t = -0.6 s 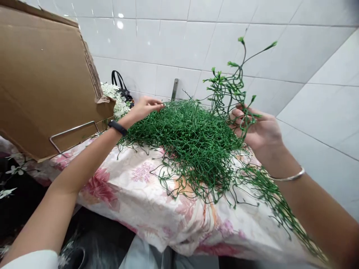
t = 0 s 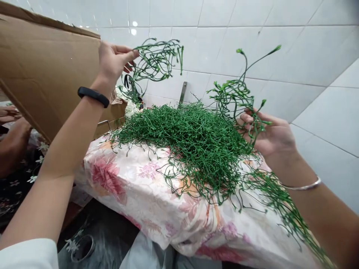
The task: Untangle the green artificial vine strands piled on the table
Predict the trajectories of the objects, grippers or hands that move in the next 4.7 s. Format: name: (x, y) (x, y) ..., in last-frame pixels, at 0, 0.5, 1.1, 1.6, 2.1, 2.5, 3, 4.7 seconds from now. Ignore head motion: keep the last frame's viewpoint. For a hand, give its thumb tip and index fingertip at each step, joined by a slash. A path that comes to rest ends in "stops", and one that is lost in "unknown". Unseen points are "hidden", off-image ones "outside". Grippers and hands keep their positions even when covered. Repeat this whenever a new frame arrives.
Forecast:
green artificial vine sprig with buds: (238, 97) (221, 104) (198, 120) (209, 137) (205, 142) hidden hidden hidden
green artificial vine sprig: (154, 61) (141, 134) hidden hidden hidden hidden hidden hidden
left hand: (142, 51)/(138, 56) (134, 122)/(135, 121) (148, 113)/(148, 110) (205, 139)/(204, 134) (194, 145)/(203, 131) (206, 143)/(205, 144) (200, 150)/(201, 147) outside
right hand: (252, 111)/(254, 111) (235, 114)/(236, 115) (214, 121)/(215, 122) (216, 137)/(215, 133) (222, 138)/(218, 137) (218, 140)/(216, 138) (214, 151)/(214, 145) (202, 156)/(205, 154)

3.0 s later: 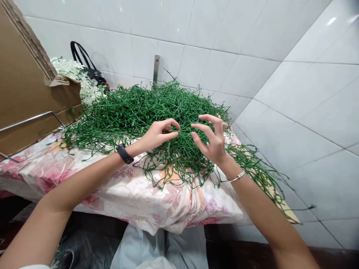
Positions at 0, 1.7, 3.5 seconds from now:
left hand: (179, 134)/(180, 130) outside outside
right hand: (194, 133)/(193, 126) (182, 140)/(184, 137) outside

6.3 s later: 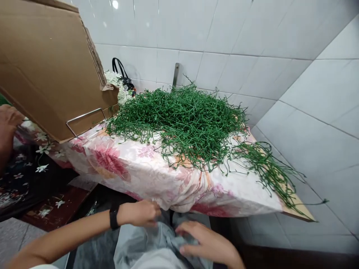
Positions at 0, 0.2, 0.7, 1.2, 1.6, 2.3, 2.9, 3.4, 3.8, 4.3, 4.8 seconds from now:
left hand: (155, 224)/(159, 218) (169, 228)/(160, 222) (194, 130)/(183, 125) (188, 127)/(190, 123) (189, 132)/(190, 130) (192, 133)/(189, 132) (186, 130)/(186, 130) (188, 132)/(188, 130) (192, 131)/(190, 130) stops
right hand: (188, 247)/(180, 235) (236, 226)/(215, 215) (184, 142)/(191, 139) (192, 129)/(192, 124) (195, 133)/(192, 129) (194, 133)/(190, 130) (190, 133)/(188, 132) (192, 133)/(187, 129) (195, 128)/(195, 134) (194, 128)/(196, 136) (195, 131)/(194, 134)

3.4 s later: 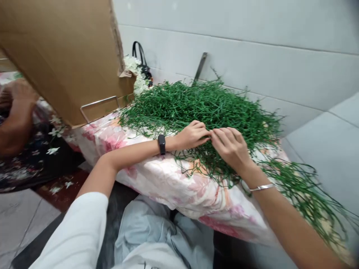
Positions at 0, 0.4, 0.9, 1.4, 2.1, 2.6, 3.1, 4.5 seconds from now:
left hand: (210, 138)/(209, 135) (215, 138)/(213, 136) (211, 139)/(213, 139) (214, 141)/(212, 139) (209, 129)/(208, 126) (215, 138)/(214, 134) (212, 139)/(211, 136) (216, 140)/(214, 138)
right hand: (214, 140)/(209, 135) (220, 136)/(218, 143) (218, 135)/(220, 146) (220, 140)/(216, 141) (248, 125)/(248, 122) (215, 139)/(213, 137) (217, 140)/(218, 144) (216, 139)/(217, 137)

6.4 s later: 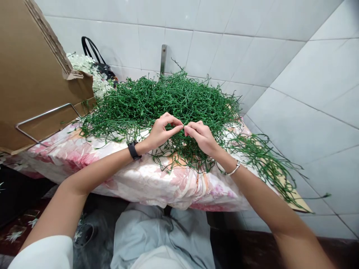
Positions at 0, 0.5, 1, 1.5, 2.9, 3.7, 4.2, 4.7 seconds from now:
right hand: (185, 127)/(187, 136) (183, 130)/(183, 123) (186, 128)/(185, 129) (185, 127)/(183, 133) (187, 125)/(182, 125) (193, 129)/(186, 128) (187, 129)/(185, 126) (188, 130)/(184, 128)

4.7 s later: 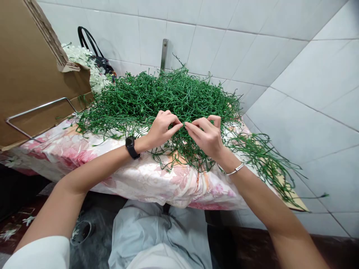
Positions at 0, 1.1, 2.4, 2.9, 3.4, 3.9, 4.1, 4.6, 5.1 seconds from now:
left hand: (183, 124)/(180, 128) (185, 127)/(183, 129) (185, 126)/(184, 128) (184, 128)/(183, 129) (185, 126)/(183, 128) (185, 125)/(184, 126) (185, 126)/(185, 127) (183, 121)/(182, 123) (183, 119)/(183, 119)
right hand: (189, 128)/(185, 126) (190, 129)/(192, 130) (189, 127)/(189, 125) (189, 131)/(190, 129) (190, 127)/(188, 125) (193, 128)/(188, 130) (192, 127)/(188, 121) (191, 127)/(190, 128) (204, 115)/(198, 109)

